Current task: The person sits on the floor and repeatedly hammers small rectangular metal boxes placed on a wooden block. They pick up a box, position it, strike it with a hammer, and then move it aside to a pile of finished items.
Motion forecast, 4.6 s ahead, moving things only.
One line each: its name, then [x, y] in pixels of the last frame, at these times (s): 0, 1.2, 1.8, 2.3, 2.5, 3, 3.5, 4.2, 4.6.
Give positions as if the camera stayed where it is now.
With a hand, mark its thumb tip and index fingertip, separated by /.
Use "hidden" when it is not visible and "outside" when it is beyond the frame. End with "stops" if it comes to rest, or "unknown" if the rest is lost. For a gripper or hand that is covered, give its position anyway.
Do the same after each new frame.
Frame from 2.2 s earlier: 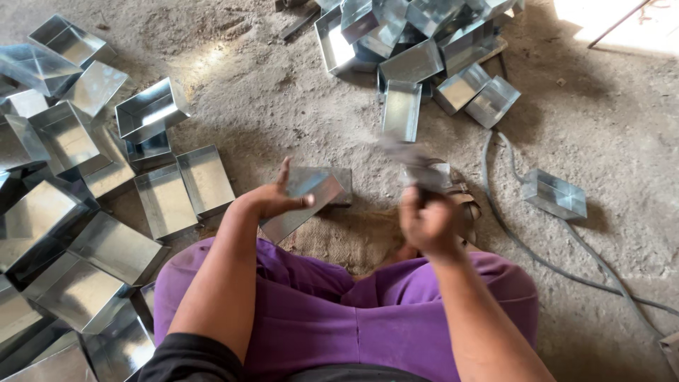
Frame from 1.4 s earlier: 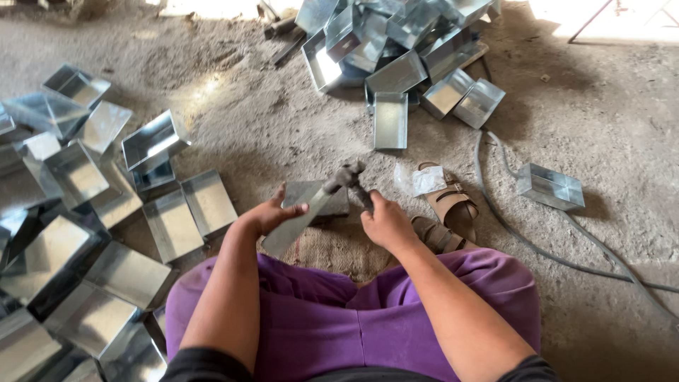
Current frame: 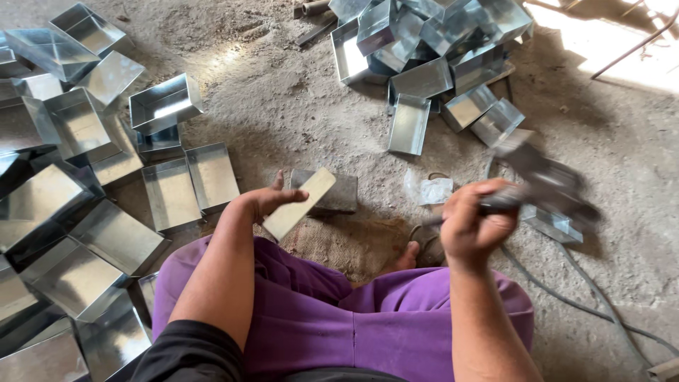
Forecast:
ball-peen hammer: [515, 195] [394, 182] [393, 190] [338, 207] [342, 214] [370, 208] [383, 198] [384, 185] [347, 205]
small rectangular metal box: [299, 204] [299, 188] [301, 177] [298, 172] [299, 175] [304, 179] [310, 186] [310, 174] [304, 169]
left hand: [305, 195]/[275, 172] [313, 196]/[306, 160] [280, 166]/[278, 175] [279, 165]/[277, 173] [280, 165]/[277, 173] [285, 168]/[282, 170] [321, 190]/[292, 165] [289, 176]/[281, 151] [287, 171]/[288, 157]
right hand: [468, 190]/[472, 194] [387, 194]/[391, 193] [387, 204]/[389, 196] [336, 219]/[340, 209] [340, 223]/[347, 210] [367, 218]/[374, 212] [379, 209]/[384, 206] [381, 200]/[389, 182] [357, 216]/[353, 198]

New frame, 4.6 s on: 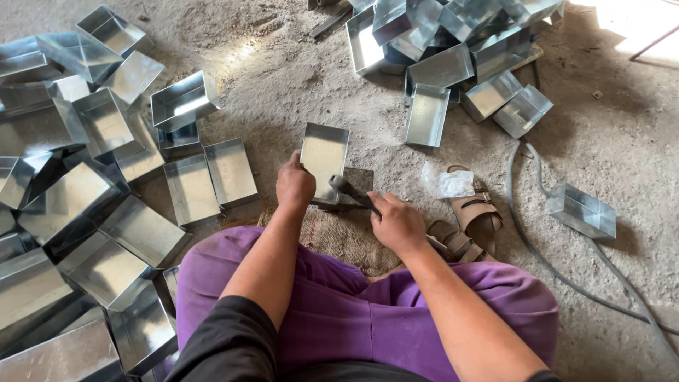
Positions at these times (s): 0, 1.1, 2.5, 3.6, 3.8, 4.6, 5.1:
ball-peen hammer: [363, 198] [377, 211] [392, 198] [392, 214] [397, 214] [427, 188] [398, 189]
small rectangular metal box: [323, 162] [384, 190] hidden [559, 25] stops
small rectangular metal box: [171, 282] [171, 282] [171, 282] [197, 239] [195, 202] [326, 179] [328, 175]
left hand: [303, 164]/[304, 150] [404, 143]/[390, 134] [183, 266]/[156, 276] [213, 241]/[209, 235] [199, 227]/[204, 216] [330, 209]/[325, 146] [328, 204]/[321, 149]
right hand: [373, 210]/[368, 192] [381, 226]/[381, 217] [381, 206]/[387, 197] [380, 213]/[382, 215] [384, 214]/[388, 217] [420, 193]/[428, 177] [396, 198]/[398, 188]

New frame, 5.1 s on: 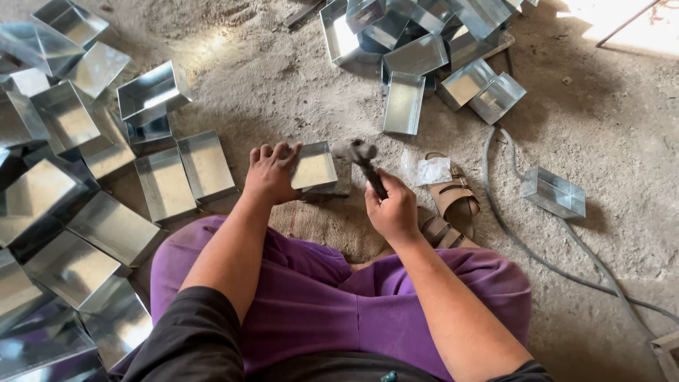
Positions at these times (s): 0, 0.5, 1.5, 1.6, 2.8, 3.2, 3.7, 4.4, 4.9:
ball-peen hammer: [373, 178] [392, 174] [381, 169] [386, 169] [422, 166] [390, 175] [463, 159] [394, 172] [410, 173]
small rectangular metal box: [302, 168] [308, 179] [307, 179] [306, 179] [318, 153] [318, 152] [298, 180] [309, 182] [314, 181]
left hand: [308, 198]/[299, 143] [314, 198]/[293, 143] [313, 172]/[283, 152] [313, 175]/[283, 154] [329, 184]/[303, 134] [329, 183]/[293, 131] [304, 175]/[282, 152] [315, 188]/[294, 149] [299, 158]/[298, 162]
right hand: [371, 187]/[373, 177] [387, 181]/[389, 181] [379, 177]/[378, 173] [384, 177]/[383, 173] [410, 184]/[415, 173] [385, 185]/[389, 170] [444, 167]/[446, 160] [386, 179]/[391, 186] [397, 178]/[398, 182]

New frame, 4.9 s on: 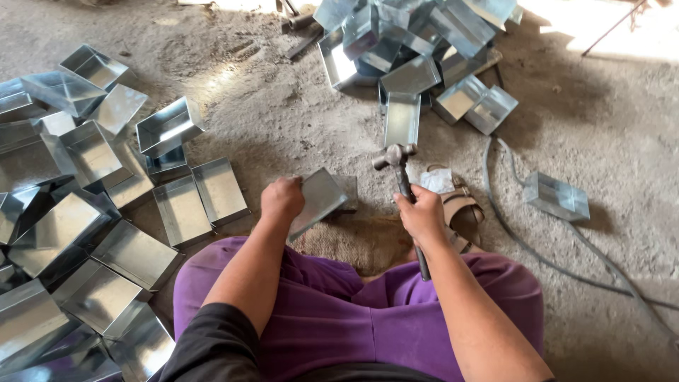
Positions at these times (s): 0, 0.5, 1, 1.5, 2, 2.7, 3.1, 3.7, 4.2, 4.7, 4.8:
ball-peen hammer: [405, 188] [554, 183] [347, 144] [340, 170] [399, 179] [350, 213] [343, 214] [357, 207] [376, 205] [417, 158] [490, 148]
small rectangular metal box: [314, 202] [335, 187] [341, 185] [340, 187] [319, 209] [297, 191] [297, 190] [295, 188] [304, 193] [331, 191] [332, 190]
left hand: [299, 181]/[298, 184] [313, 193]/[305, 171] [317, 191]/[309, 171] [318, 194]/[310, 172] [313, 188]/[315, 178] [277, 192]/[275, 189] [278, 190]/[275, 186] [279, 190]/[268, 176] [314, 180]/[320, 182] [311, 182]/[314, 169] [311, 185]/[314, 171]
right hand: [393, 194]/[395, 197] [564, 186]/[537, 174] [358, 164]/[358, 146] [348, 191]/[346, 169] [397, 201]/[399, 196] [362, 222]/[357, 206] [357, 226]/[349, 205] [365, 219]/[363, 202] [384, 224]/[384, 207] [412, 187]/[422, 159] [452, 176]/[454, 164]

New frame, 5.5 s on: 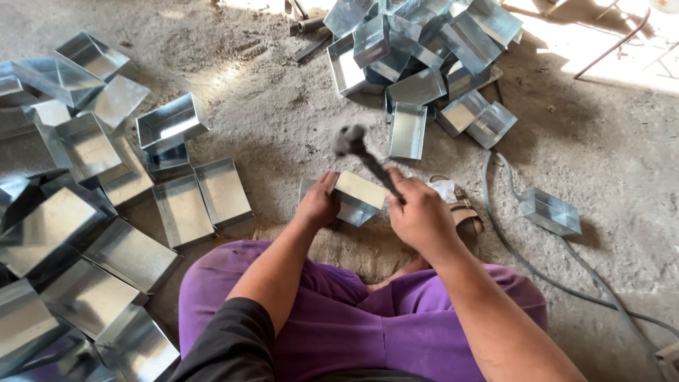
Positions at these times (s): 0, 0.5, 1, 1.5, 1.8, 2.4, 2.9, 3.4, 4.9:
ball-peen hammer: [379, 172] [428, 203] [413, 196] [406, 197] [413, 194] [416, 196] [413, 197] [388, 208] [409, 203]
small rectangular metal box: [358, 198] [339, 216] [322, 205] [322, 204] [322, 203] [306, 208] [307, 198] [307, 197] [313, 199]
left hand: [336, 189]/[340, 174] [328, 195]/[330, 190] [329, 198]/[329, 175] [327, 198]/[327, 173] [339, 204]/[325, 177] [304, 190]/[287, 165] [330, 230]/[326, 170] [329, 225]/[328, 171] [331, 228]/[321, 172]
right hand: [386, 190]/[389, 162] [424, 219]/[436, 203] [413, 210]/[420, 195] [402, 211]/[407, 208] [404, 206]/[404, 205] [407, 206]/[405, 206] [408, 212]/[412, 199] [391, 222]/[391, 212] [401, 211]/[402, 214]

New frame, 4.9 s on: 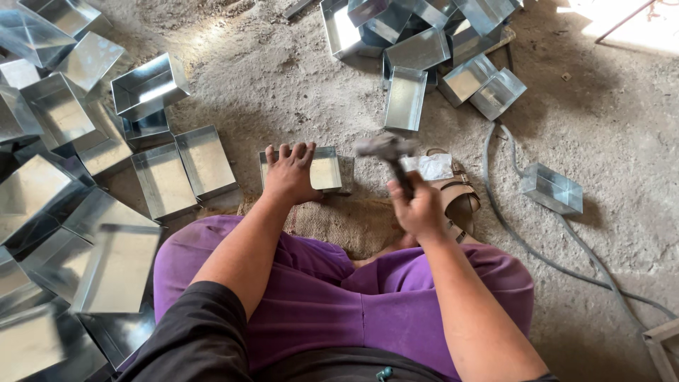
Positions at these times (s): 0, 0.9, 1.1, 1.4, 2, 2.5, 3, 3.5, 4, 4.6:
ball-peen hammer: [400, 174] [419, 167] [455, 150] [611, 143] [366, 148] [465, 147] [374, 170] [392, 171] [404, 172] [385, 179]
small rectangular metal box: [301, 170] [327, 166] [340, 164] [352, 167] [350, 165] [300, 162] [303, 160] [303, 159] [319, 158] [321, 148]
left hand: [321, 199]/[310, 140] [314, 155]/[319, 141] [321, 160]/[319, 139] [329, 166]/[327, 144] [327, 162]/[327, 144] [314, 159]/[322, 156] [316, 161]/[327, 151] [318, 158]/[301, 128] [330, 192]/[308, 132] [333, 182]/[297, 122]
right hand: [391, 183]/[393, 186] [411, 180]/[415, 178] [443, 171]/[446, 163] [523, 161]/[507, 150] [367, 165]/[370, 147] [445, 156]/[443, 158] [371, 180]/[374, 180] [384, 177]/[388, 177] [396, 181]/[398, 178] [378, 189]/[379, 184]

